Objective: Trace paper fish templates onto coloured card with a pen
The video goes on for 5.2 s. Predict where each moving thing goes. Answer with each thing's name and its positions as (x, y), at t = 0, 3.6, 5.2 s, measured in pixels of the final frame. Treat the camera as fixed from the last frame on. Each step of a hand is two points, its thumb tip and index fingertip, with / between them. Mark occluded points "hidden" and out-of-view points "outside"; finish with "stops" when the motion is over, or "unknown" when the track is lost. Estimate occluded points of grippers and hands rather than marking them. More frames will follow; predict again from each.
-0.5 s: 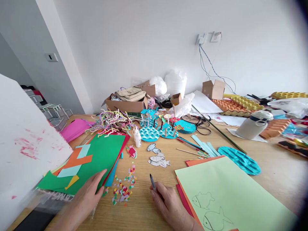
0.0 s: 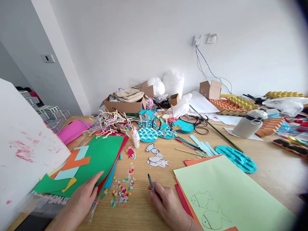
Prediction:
black-tipped pen: (151, 182) (152, 182) (167, 180)
light blue card piece: (74, 163) (79, 151) (103, 154)
left hand: (95, 186)/(102, 173) (69, 162)/(75, 160) (92, 149)/(93, 143)
right hand: (151, 191)/(152, 199) (151, 191)/(154, 199) (155, 182)/(158, 193)

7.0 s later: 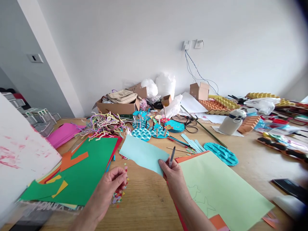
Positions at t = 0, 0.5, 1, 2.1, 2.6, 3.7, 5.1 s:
black-tipped pen: (172, 157) (182, 161) (183, 165) (186, 169) (186, 167) (182, 167) (182, 166)
light blue card piece: (144, 155) (158, 163) (159, 170) (160, 174) (159, 171) stops
right hand: (159, 159)/(162, 166) (171, 165)/(171, 166) (173, 169)/(172, 170) (175, 174)/(177, 179) (174, 171)/(176, 175) stops

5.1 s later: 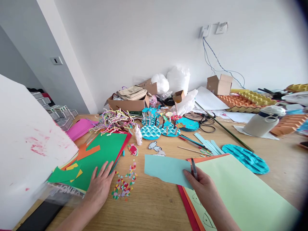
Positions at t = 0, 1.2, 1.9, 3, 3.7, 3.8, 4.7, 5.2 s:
black-tipped pen: (194, 169) (193, 170) (197, 168) (172, 171) (176, 177) stops
light blue card piece: (168, 169) (168, 171) (170, 167) (163, 175) stops
green-topped stack of coloured card: (97, 159) (97, 159) (97, 159) (93, 156) (88, 152) stops
left hand: (103, 179)/(115, 172) (110, 172)/(119, 163) (122, 178)/(137, 165) (107, 167)/(115, 166) (102, 161)/(107, 164) (101, 161)/(107, 165) (106, 164)/(108, 171) (104, 167)/(103, 169)
right hand: (183, 172)/(184, 176) (183, 172)/(182, 174) (186, 169)/(185, 172) (180, 175)/(174, 172) (122, 158)/(117, 156) (122, 155)/(118, 154) (110, 166)/(109, 162) (109, 164)/(105, 158)

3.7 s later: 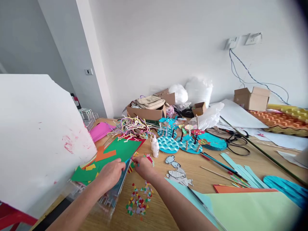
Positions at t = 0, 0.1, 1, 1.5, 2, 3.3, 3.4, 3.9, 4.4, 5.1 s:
green-topped stack of coloured card: (110, 157) (110, 157) (112, 156) (109, 157) (115, 149) (115, 147) stops
left hand: (119, 168)/(123, 172) (118, 168)/(122, 173) (123, 172)/(123, 180) (120, 175)/(119, 177) (117, 163)/(115, 168) (111, 160)/(105, 165) unknown
right hand: (137, 168)/(133, 165) (137, 165)/(133, 163) (126, 175)/(125, 170) (126, 173)/(123, 165) (143, 178)/(137, 177) (139, 171)/(135, 170) (138, 172)/(134, 171) (130, 186)/(127, 186) (111, 200)/(113, 188) (108, 198)/(111, 186)

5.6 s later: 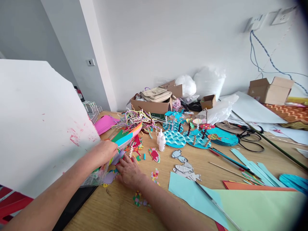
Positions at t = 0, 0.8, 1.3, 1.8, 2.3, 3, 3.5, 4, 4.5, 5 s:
purple paper scrap: (117, 158) (118, 165) (118, 170) (111, 178) (114, 175) stops
right hand: (114, 178)/(115, 168) (119, 174)/(120, 170) (122, 171)/(121, 171) (110, 190)/(113, 180) (127, 185)/(127, 182) (134, 171)/(130, 168) (124, 165)/(124, 167) (109, 197)/(114, 186) (136, 162)/(137, 158) (154, 170)/(155, 167)

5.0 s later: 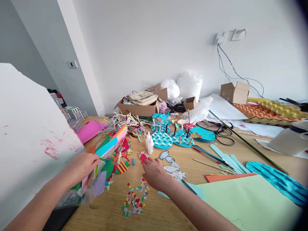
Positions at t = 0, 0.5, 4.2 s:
green-topped stack of coloured card: (104, 149) (103, 149) (104, 165)
left hand: (99, 160)/(93, 169) (97, 160)/(92, 169) (131, 169)/(136, 157)
right hand: (143, 174)/(144, 171) (150, 183)/(150, 180) (182, 230)/(180, 228)

